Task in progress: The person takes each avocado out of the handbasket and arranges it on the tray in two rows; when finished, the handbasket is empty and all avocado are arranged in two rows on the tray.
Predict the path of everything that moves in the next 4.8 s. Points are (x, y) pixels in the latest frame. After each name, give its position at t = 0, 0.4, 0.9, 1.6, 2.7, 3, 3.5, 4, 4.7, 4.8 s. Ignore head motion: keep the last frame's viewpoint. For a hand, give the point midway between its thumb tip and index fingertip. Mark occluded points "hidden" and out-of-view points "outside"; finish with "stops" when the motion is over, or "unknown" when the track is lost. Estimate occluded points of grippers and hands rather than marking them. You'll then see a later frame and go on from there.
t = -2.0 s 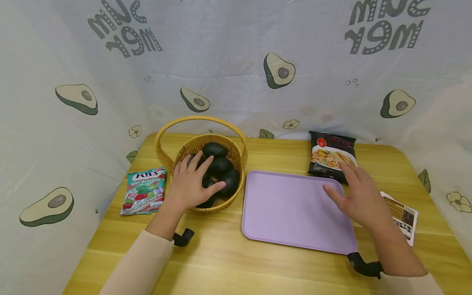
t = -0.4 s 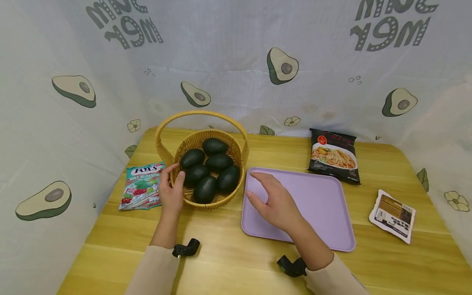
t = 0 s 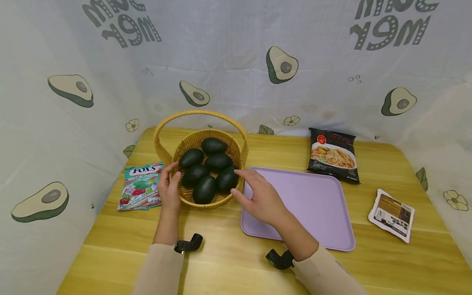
dark green avocado: (204, 189) (204, 189) (204, 189) (204, 191) (204, 188) (208, 179) (219, 180) (239, 178) (275, 161) (277, 160)
right hand: (241, 183) (224, 184) (208, 186) (208, 193) (209, 189) (212, 180) (224, 181) (244, 178) (284, 154) (287, 152)

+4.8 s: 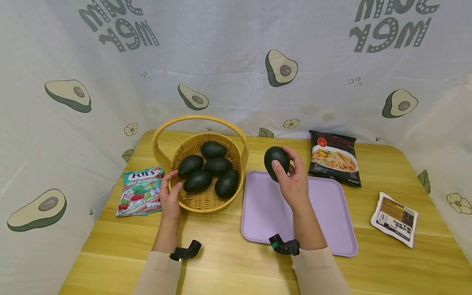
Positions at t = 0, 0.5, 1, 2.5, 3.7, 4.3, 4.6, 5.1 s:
dark green avocado: (277, 164) (270, 165) (264, 171) (256, 177) (252, 180) stops
right hand: (287, 156) (281, 159) (272, 166) (264, 173) (241, 174) (207, 174) (202, 172) (199, 174)

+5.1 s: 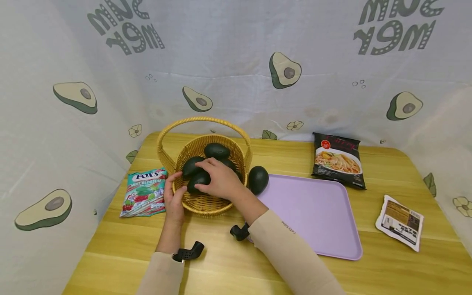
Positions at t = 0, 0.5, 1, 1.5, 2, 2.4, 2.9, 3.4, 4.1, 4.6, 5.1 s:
dark green avocado: (199, 183) (199, 183) (199, 184) (197, 175) (200, 169) (214, 172) (236, 175) (261, 176) (291, 175) (301, 179) (301, 183)
right hand: (203, 176) (203, 181) (205, 183) (203, 175) (206, 169) (218, 173) (242, 178) (268, 176) (299, 166) (307, 169) (309, 176)

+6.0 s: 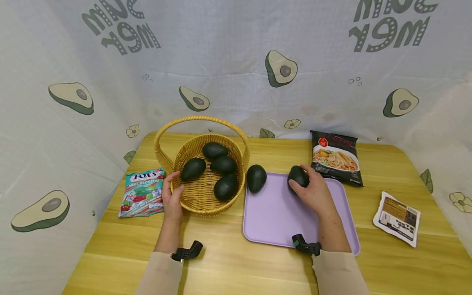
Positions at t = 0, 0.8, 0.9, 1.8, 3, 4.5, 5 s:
dark green avocado: (223, 166) (223, 166) (223, 166) (223, 166) (223, 166) (214, 168) (207, 166)
right hand: (306, 174) (306, 173) (305, 173) (309, 170) (229, 184) (216, 167) (209, 164)

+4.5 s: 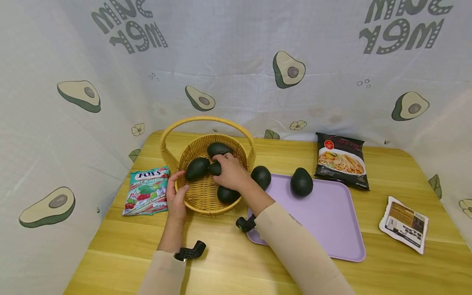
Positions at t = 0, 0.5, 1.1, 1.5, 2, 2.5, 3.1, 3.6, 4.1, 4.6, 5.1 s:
dark green avocado: (219, 168) (213, 166) (214, 165) (220, 169) (242, 172) (272, 171) (306, 168) (335, 173) (355, 185) (350, 187) (345, 187)
right hand: (220, 167) (214, 165) (215, 163) (221, 167) (243, 172) (275, 168) (313, 161) (345, 162) (369, 173) (359, 181) (354, 182)

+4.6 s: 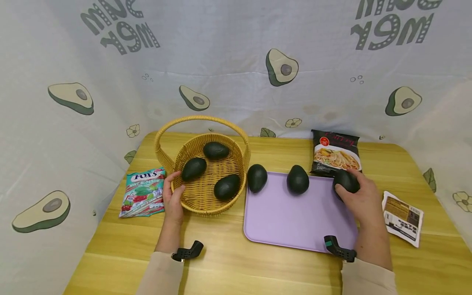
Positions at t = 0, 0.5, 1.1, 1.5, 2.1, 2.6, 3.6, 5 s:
dark green avocado: (226, 188) (226, 188) (226, 188) (226, 188) (226, 188) (226, 188) (226, 188) (217, 191)
right hand: (354, 177) (349, 178) (351, 178) (350, 179) (351, 178) (337, 168) (227, 184) (213, 190)

